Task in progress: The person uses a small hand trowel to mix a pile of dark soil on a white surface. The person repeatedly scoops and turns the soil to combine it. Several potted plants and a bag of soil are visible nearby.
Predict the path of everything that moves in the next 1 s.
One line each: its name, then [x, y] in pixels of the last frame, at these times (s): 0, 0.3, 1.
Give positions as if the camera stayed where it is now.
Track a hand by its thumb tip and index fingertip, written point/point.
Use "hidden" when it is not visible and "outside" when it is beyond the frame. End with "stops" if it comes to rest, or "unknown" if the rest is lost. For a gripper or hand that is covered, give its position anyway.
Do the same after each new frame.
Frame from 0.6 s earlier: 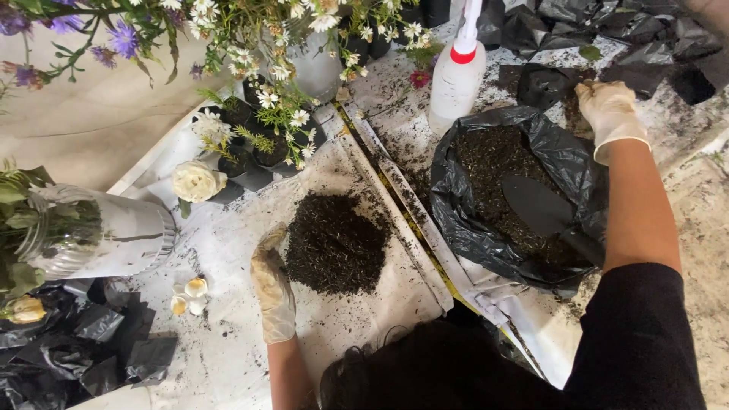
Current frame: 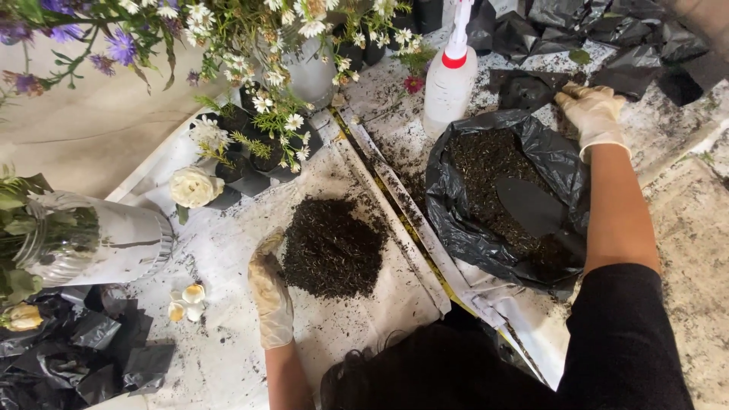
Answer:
right hand: [568, 84]/[579, 83] [595, 93]/[579, 90] [561, 80]/[573, 78]

